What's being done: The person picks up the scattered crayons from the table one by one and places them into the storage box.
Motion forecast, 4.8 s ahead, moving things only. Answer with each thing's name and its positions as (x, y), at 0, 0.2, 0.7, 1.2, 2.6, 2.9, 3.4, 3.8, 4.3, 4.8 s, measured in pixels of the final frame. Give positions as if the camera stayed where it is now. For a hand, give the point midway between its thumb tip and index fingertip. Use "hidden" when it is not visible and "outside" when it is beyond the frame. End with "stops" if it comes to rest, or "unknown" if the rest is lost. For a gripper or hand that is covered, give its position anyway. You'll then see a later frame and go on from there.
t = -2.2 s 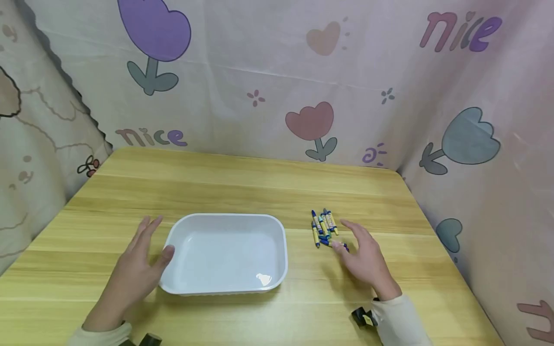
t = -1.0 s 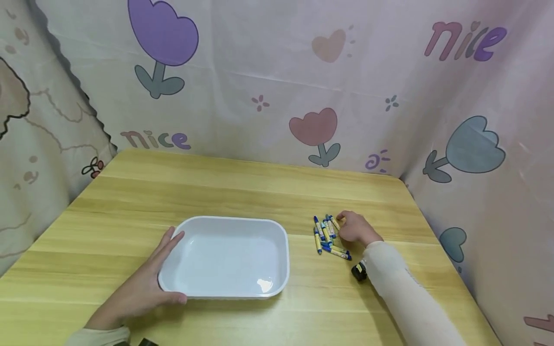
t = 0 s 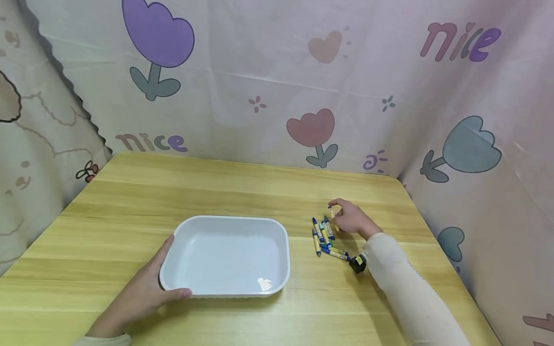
yellow crayon: (333, 218) (331, 216) (325, 212) (313, 207) (282, 206) (276, 208) (263, 220) (253, 222) (246, 232) (243, 244)
right hand: (327, 213) (325, 212) (316, 207) (304, 204) (272, 204) (265, 207) (251, 218) (242, 223) (234, 234) (230, 245)

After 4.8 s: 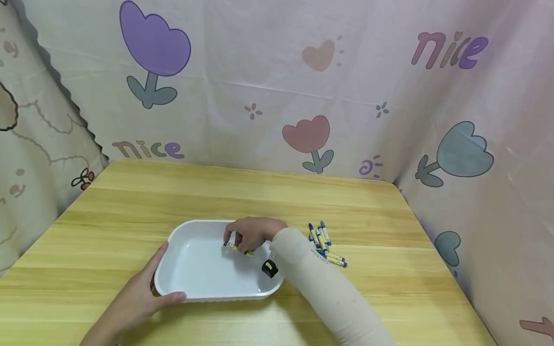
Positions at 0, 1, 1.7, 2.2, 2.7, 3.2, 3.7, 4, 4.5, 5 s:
yellow crayon: (239, 249) (246, 256) (243, 261) stops
right hand: (226, 250) (236, 255) (232, 242) (253, 221) (291, 215) (312, 223) (319, 228) (319, 230) (319, 230) (320, 223)

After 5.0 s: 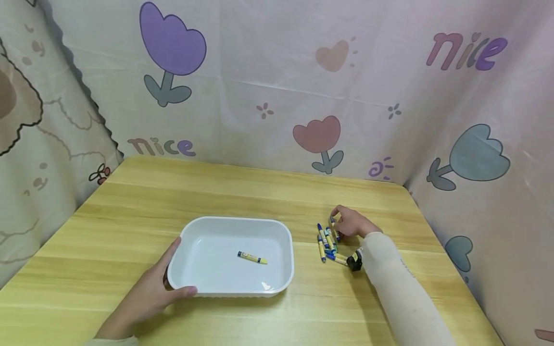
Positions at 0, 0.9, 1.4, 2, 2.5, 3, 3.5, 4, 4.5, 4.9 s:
dark blue crayon in yellow wrapper: (334, 232) (326, 221) (316, 217) (301, 216) (295, 215) (287, 217) (281, 218) (273, 220) (265, 224) (260, 231)
right hand: (329, 224) (319, 216) (307, 211) (292, 210) (283, 210) (274, 211) (268, 213) (258, 215) (250, 221) (245, 229)

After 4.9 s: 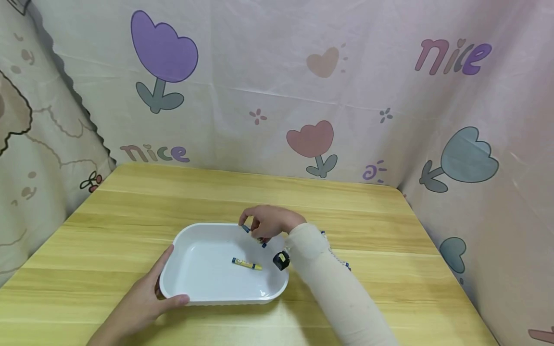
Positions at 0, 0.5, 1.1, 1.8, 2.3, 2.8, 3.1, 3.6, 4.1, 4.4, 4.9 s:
dark blue crayon in yellow wrapper: (254, 235) (250, 243) (251, 253) (250, 257) stops
right hand: (238, 234) (234, 243) (236, 256) (236, 261) (237, 253) (247, 231) (267, 222) (308, 221) (319, 235) (318, 240) (321, 240)

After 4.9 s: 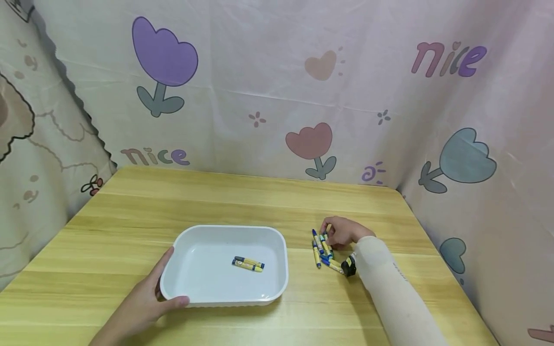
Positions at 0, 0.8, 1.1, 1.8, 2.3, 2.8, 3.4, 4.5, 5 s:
green crayon in yellow wrapper: (327, 243) (323, 234) (315, 231) (297, 228) (282, 229) (271, 235) (263, 243) (252, 258) (254, 258)
right hand: (321, 241) (314, 227) (306, 225) (285, 224) (270, 226) (257, 232) (247, 240) (237, 259) (239, 258)

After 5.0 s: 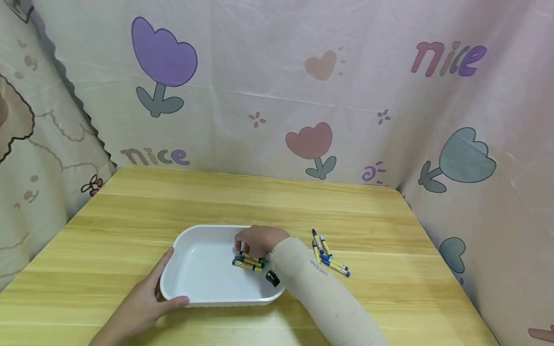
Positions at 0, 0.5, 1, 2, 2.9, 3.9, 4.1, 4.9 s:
dark-tipped crayon in yellow wrapper: (325, 247) (325, 247) (325, 247) (325, 247) (326, 246) (329, 240) (326, 238) (307, 231)
right hand: (239, 258) (237, 249) (246, 234) (301, 222) (320, 246) (321, 235) (317, 233) (297, 226)

